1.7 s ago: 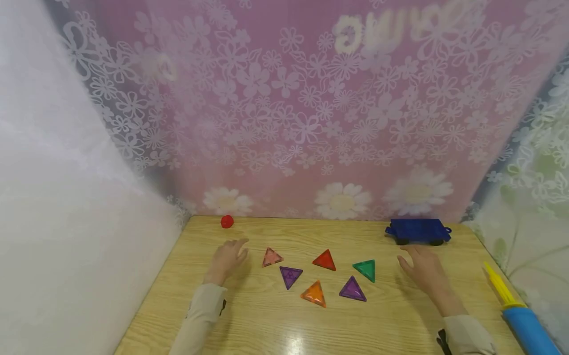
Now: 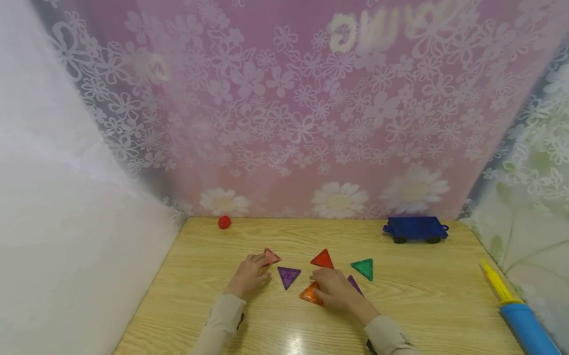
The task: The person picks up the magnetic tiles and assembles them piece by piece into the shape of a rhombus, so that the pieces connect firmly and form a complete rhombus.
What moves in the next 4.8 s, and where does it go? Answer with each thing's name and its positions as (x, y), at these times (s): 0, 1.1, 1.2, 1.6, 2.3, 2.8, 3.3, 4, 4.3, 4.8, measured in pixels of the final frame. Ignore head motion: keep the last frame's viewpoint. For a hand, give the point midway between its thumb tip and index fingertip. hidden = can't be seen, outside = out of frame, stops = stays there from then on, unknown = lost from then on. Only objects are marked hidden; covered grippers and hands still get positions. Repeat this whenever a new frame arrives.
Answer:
pink triangular magnetic tile: (270, 256) (270, 256) (271, 256) (270, 259) (267, 268) (265, 275) (266, 279) stops
purple triangular magnetic tile: (288, 276) (288, 276) (288, 275) (287, 278) (286, 287) (284, 297) (284, 302) stops
left hand: (276, 265) (276, 267) (276, 268) (275, 271) (274, 282) (274, 289) (274, 293) (269, 276) (267, 275) (268, 280)
right hand: (317, 283) (298, 287) (299, 288) (298, 290) (298, 299) (297, 309) (298, 314) (294, 302) (290, 302) (290, 305)

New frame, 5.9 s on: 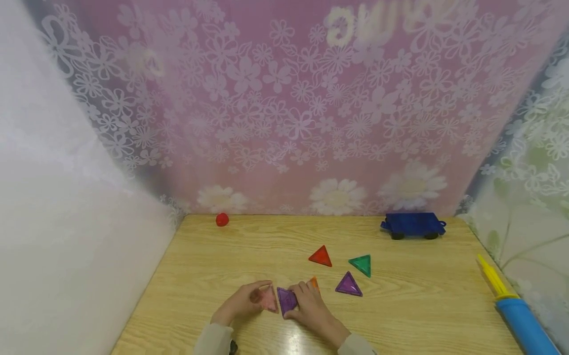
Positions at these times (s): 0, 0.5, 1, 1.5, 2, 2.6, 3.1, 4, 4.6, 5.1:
pink triangular magnetic tile: (269, 300) (270, 302) (269, 303) (271, 302) (272, 301) (272, 301) (272, 300) (276, 298) (278, 296) (281, 294)
orange triangular magnetic tile: (314, 283) (314, 283) (314, 283) (314, 283) (314, 283) (309, 290) (311, 289) (309, 290) (304, 291) (300, 291)
left hand: (275, 294) (277, 297) (277, 301) (279, 301) (282, 300) (283, 300) (282, 300) (285, 295) (286, 292) (290, 290)
right hand: (292, 302) (292, 300) (292, 303) (291, 307) (293, 309) (308, 288) (315, 285) (312, 285) (310, 286) (306, 288)

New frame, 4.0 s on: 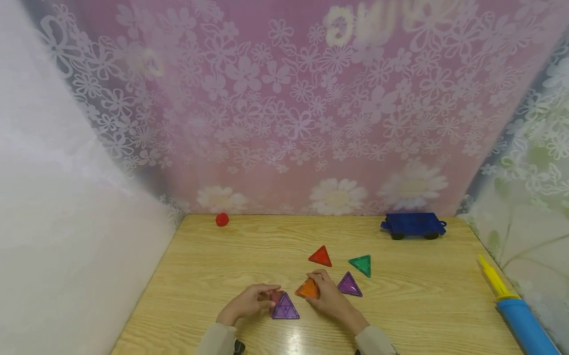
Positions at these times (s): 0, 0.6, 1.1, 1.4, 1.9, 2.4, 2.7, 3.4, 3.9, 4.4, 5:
purple triangular magnetic tile: (285, 309) (286, 308) (289, 304) (289, 303) (290, 303) (289, 305) (288, 304) (290, 301) (291, 299) (290, 296) (283, 291)
orange triangular magnetic tile: (309, 290) (303, 291) (300, 292) (299, 291) (297, 291) (296, 292) (295, 291) (294, 289) (292, 287) (289, 286) (281, 280)
right hand: (312, 285) (309, 286) (306, 288) (304, 286) (299, 291) (297, 293) (297, 293) (302, 291) (302, 291) (304, 291) (337, 285)

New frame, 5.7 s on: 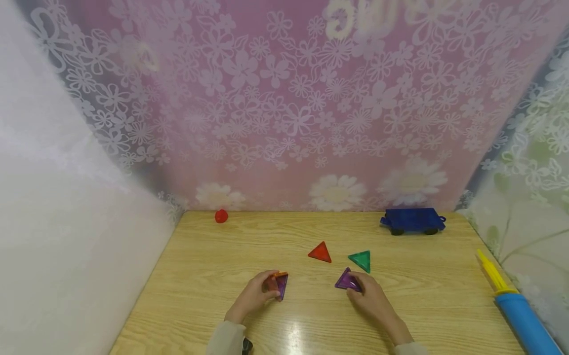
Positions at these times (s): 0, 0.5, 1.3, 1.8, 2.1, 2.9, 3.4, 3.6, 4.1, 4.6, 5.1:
purple triangular magnetic tile: (347, 281) (346, 282) (327, 290) (318, 293) (314, 296) stops
left hand: (285, 281) (285, 281) (285, 282) (285, 282) (285, 282) (286, 273) (303, 281) (312, 291) (319, 306) stops
right hand: (353, 280) (352, 283) (334, 288) (325, 291) (320, 293) (318, 293) (329, 281) (331, 279) (332, 272) (330, 269) (334, 275)

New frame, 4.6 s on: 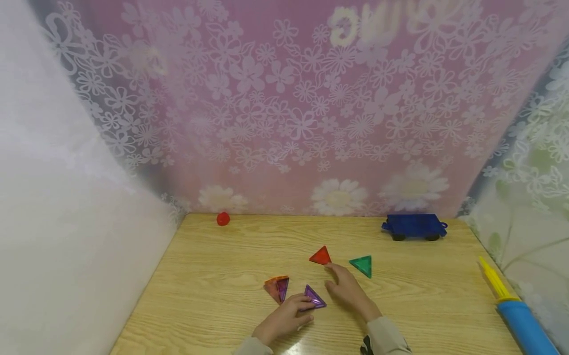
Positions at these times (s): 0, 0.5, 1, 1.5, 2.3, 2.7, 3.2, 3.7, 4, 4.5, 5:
red triangular magnetic tile: (322, 256) (326, 264) (332, 273) (335, 280) (336, 284) (336, 283) (336, 282) (337, 283) (337, 283) (335, 288) (331, 287)
left hand: (320, 310) (320, 310) (319, 308) (320, 309) (319, 306) (316, 296) (318, 294) stops
right hand: (332, 272) (336, 279) (343, 286) (348, 294) (351, 290) (345, 277) (338, 277) (340, 278) (341, 279) (344, 283) (342, 284)

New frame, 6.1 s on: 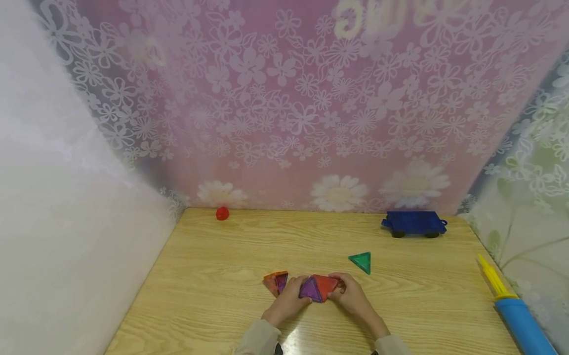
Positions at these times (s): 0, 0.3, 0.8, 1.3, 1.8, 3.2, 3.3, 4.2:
right hand: (333, 284) (333, 288) (332, 289) (333, 291) (332, 292) (353, 267) (357, 265) (358, 274)

